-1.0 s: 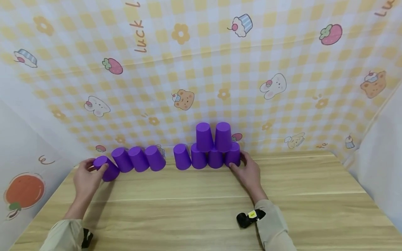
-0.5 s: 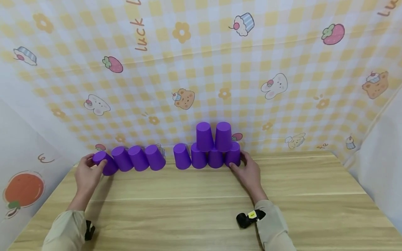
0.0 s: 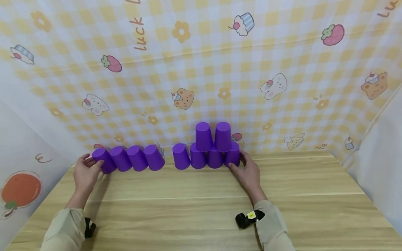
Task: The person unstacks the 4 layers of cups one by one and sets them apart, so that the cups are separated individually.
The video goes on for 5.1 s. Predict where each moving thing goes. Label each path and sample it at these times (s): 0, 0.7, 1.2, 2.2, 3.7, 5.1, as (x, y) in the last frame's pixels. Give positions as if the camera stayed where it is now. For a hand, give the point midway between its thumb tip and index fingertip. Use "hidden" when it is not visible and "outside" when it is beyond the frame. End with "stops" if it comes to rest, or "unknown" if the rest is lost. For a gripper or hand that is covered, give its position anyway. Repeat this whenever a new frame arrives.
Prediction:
purple plastic cup: (203, 137) (203, 137) (203, 137) (203, 137) (196, 134) (137, 144)
left hand: (90, 157) (89, 159) (92, 144) (161, 145) (190, 127) (127, 140)

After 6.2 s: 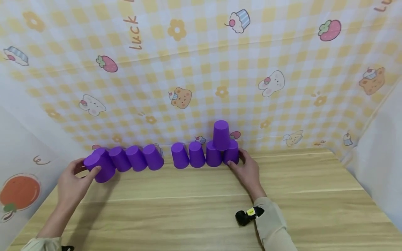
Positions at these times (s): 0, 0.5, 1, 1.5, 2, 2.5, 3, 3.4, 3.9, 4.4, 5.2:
purple plastic cup: (100, 167) (95, 175) (93, 175) stops
left hand: (88, 164) (82, 171) (81, 173) (77, 172) (66, 163) (114, 147) (160, 138) (201, 132) (218, 125) (220, 126) (216, 129)

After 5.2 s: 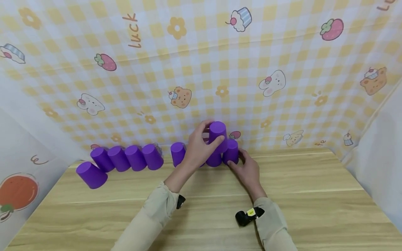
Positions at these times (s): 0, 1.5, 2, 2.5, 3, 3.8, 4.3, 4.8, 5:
purple plastic cup: (218, 137) (153, 160) (141, 165) (128, 170) (119, 175) (108, 179) (110, 176) (110, 173) (110, 172)
left hand: (217, 129) (147, 153) (135, 159) (119, 164) (107, 168) (97, 175) (97, 172) (97, 169) (97, 168)

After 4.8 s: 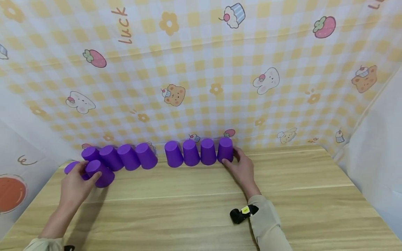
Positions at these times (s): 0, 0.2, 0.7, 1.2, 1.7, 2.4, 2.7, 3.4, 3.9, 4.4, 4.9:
purple plastic cup: (174, 154) (174, 154) (174, 154) (174, 154) (174, 154) (174, 154) (174, 154) (172, 152) (165, 151) (152, 157) (135, 165)
left hand: (88, 169) (88, 168) (84, 161) (111, 153) (143, 150) (168, 148) (169, 147) (168, 145) (159, 144) (146, 150) (129, 157)

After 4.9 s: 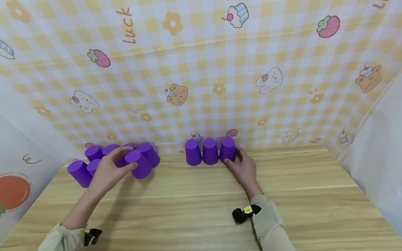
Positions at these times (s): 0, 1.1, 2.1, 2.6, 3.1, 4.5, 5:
purple plastic cup: (138, 164) (121, 172) (120, 171) stops
left hand: (132, 156) (114, 165) (108, 161) (106, 153) (158, 150) (190, 145) (189, 147)

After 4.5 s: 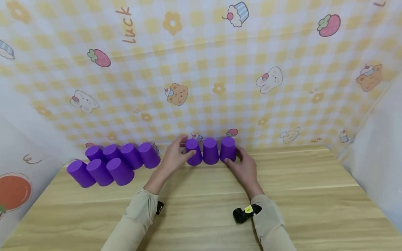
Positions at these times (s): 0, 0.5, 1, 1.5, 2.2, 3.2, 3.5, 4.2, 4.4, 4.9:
purple plastic cup: (194, 152) (194, 152) (192, 152) (188, 153) (179, 157) (163, 164) (157, 165) (145, 168) (143, 168) (140, 169)
left hand: (190, 144) (190, 146) (188, 146) (184, 147) (175, 152) (158, 158) (152, 160) (138, 162) (136, 163) (133, 163)

